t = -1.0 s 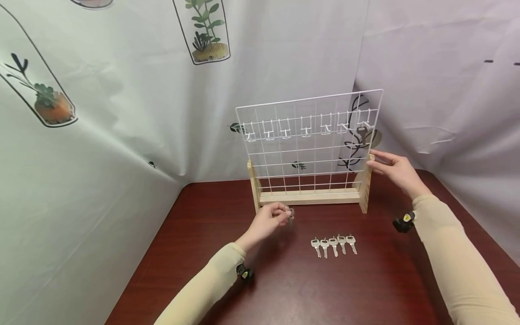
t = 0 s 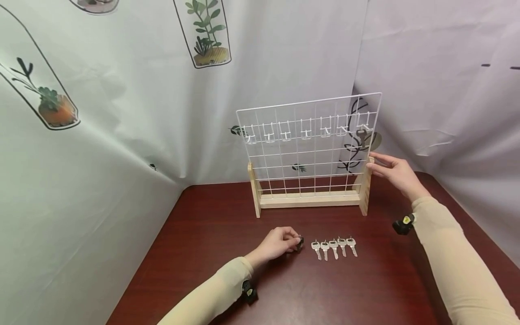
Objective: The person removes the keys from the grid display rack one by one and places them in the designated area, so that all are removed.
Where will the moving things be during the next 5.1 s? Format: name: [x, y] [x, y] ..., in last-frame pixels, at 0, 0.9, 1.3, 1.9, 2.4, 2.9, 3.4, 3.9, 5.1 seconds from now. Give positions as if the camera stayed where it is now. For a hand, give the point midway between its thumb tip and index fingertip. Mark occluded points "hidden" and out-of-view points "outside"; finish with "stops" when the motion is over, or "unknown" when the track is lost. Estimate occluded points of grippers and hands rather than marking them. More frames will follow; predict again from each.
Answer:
left hand: [298, 244] [296, 242] [296, 244] [297, 244] [301, 245] [304, 245] [306, 243] [306, 243] [322, 188]

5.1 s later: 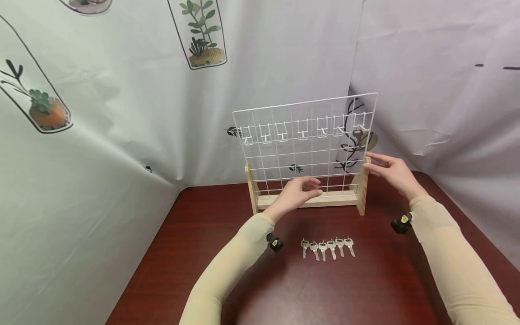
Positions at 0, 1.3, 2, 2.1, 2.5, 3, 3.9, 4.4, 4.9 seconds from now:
silver key: [358, 136] [358, 136] [358, 136] [358, 136] [364, 136] [366, 138] [370, 142] [373, 150] [351, 165]
left hand: [320, 189] [354, 145] [358, 136] [360, 135] [364, 134] [372, 134] [376, 136] [378, 143] [354, 161]

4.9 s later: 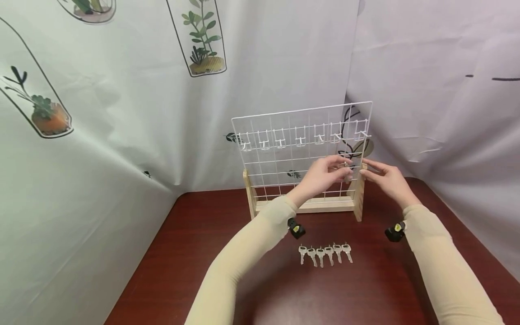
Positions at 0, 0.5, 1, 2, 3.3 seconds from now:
silver key: [348, 171] [322, 185] [301, 204] [289, 231] [291, 251]
left hand: [351, 167] [324, 183] [303, 202] [291, 231] [294, 248]

